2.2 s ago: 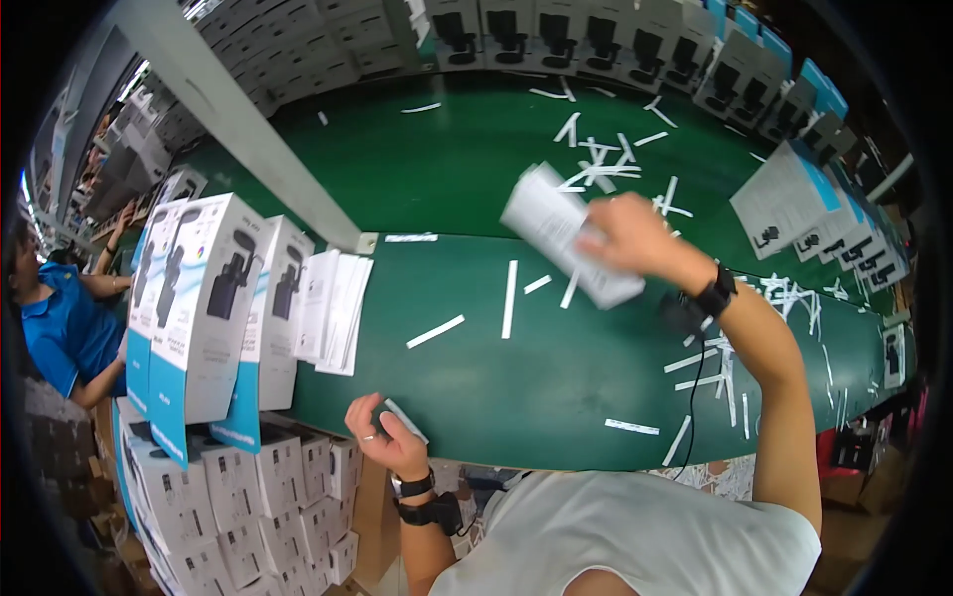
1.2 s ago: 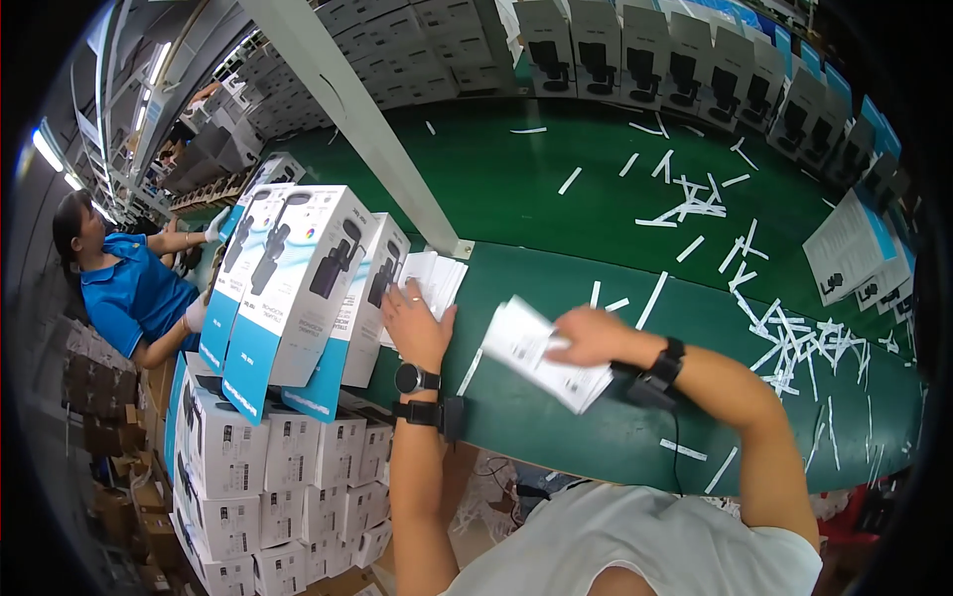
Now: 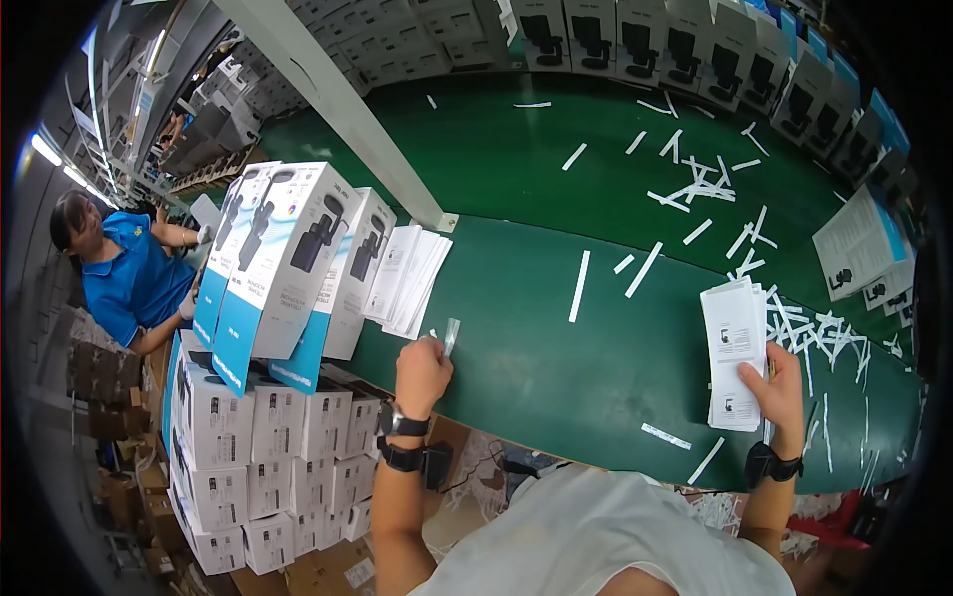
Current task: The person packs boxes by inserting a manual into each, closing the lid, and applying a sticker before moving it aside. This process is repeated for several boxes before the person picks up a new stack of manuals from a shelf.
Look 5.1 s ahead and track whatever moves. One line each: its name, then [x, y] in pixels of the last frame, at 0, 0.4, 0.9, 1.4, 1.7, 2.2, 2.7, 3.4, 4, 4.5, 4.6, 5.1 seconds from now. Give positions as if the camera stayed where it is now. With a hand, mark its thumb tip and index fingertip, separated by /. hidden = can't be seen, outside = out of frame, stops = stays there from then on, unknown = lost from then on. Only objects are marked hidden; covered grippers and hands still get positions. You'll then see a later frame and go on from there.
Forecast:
stack of white manuals: [734, 356] [746, 381] [726, 384] [636, 380] [637, 379] [597, 313] [548, 326] [566, 334] [556, 338] [550, 322] [546, 315] [404, 294]
stack of white manuals: [408, 279] [408, 279] [408, 279] [414, 268] [396, 247] [507, 318] [535, 331] [573, 374] [562, 355] [544, 329] [540, 320] [404, 297]
white paper strip: [450, 338] [449, 351] [381, 422] hidden hidden hidden hidden hidden hidden hidden hidden hidden
left hand: [445, 358]/[438, 351] [414, 336]/[412, 324] [379, 448]/[378, 440] [425, 305]/[391, 260] [393, 280]/[375, 249] [501, 331]/[482, 309] [550, 361]/[532, 326] [542, 341]/[522, 301] [539, 350]/[523, 312] [564, 380]/[513, 318] [542, 384]/[490, 325] [391, 311]/[395, 303]
right hand: [742, 369]/[744, 358] [751, 396]/[753, 383] [734, 403]/[738, 389] [643, 392]/[655, 378] [645, 389]/[649, 376] [609, 367]/[624, 352] [587, 399]/[589, 347] [588, 382]/[591, 308] [552, 375]/[578, 314] [551, 322]/[551, 297] [549, 279]/[539, 274] [447, 328]/[459, 316]

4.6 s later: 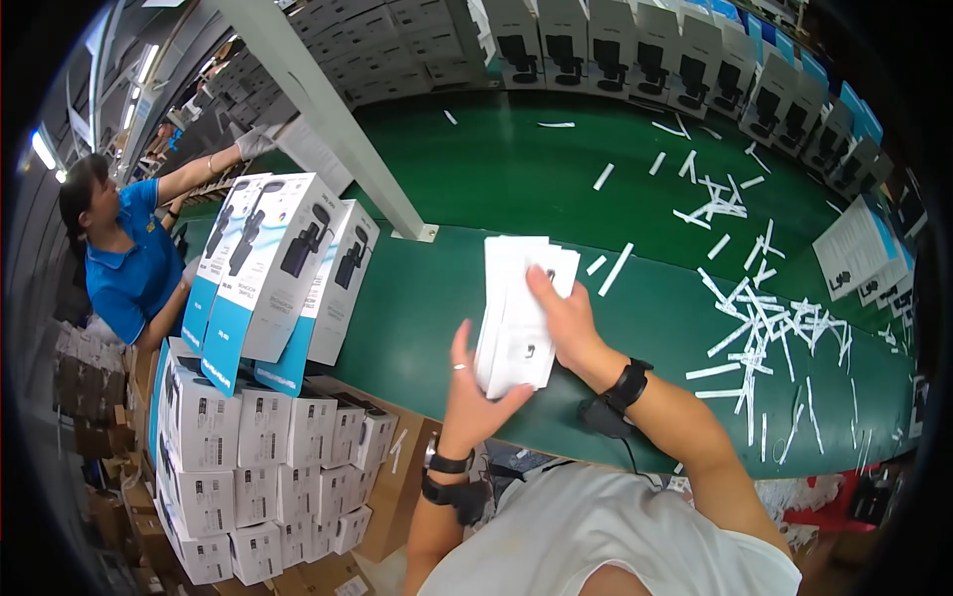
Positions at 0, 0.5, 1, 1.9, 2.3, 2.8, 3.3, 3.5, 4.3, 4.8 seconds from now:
stack of white manuals: [524, 313] [388, 301] [407, 288] [398, 278] [398, 280] [403, 263] [390, 282] stops
stack of white manuals: [518, 317] [388, 304] [408, 291] [400, 283] [400, 284] [404, 267] [390, 285] stops
small yellow cutter: hidden hidden [594, 332] hidden hidden [489, 302] hidden hidden hidden hidden
left hand: [523, 380]/[470, 325] [375, 317]/[379, 311] [387, 312]/[342, 302] [407, 270]/[382, 252] [417, 300]/[375, 242] [421, 272]/[367, 223] [408, 318]/[363, 259] [417, 273]/[371, 229] [675, 101]/[677, 9] unknown
right hand: [524, 277]/[516, 275] [430, 331]/[441, 321] [557, 347]/[552, 341] [418, 292]/[409, 287] [424, 246]/[424, 236] [451, 270]/[445, 269] [757, 263]/[741, 258] unknown

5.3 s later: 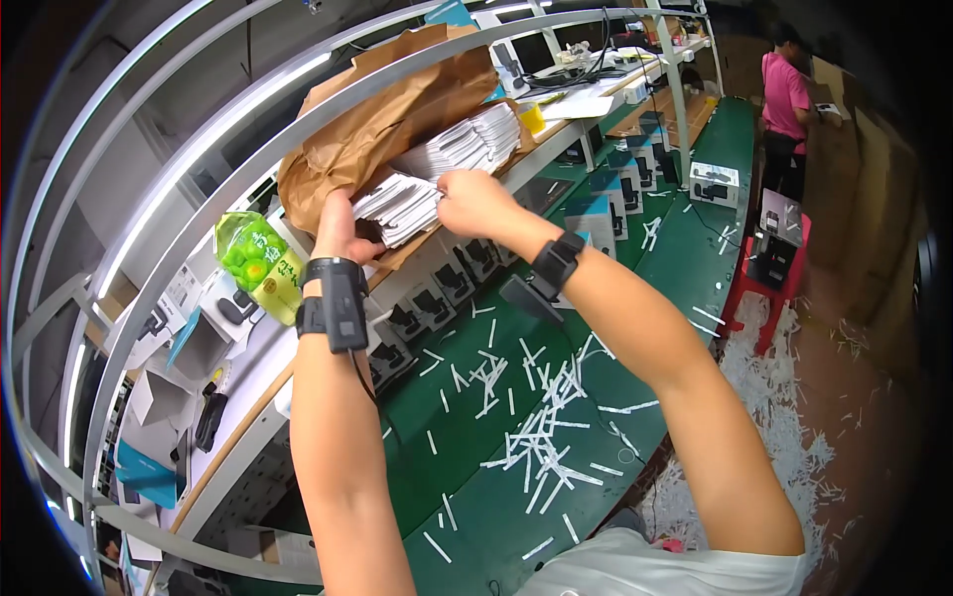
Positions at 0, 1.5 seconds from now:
thick stack of white manuals: [396, 209] [526, 513]
left hand: [354, 184]/[372, 184] [463, 478]/[461, 490]
right hand: [451, 199]/[449, 197] [555, 515]/[539, 521]

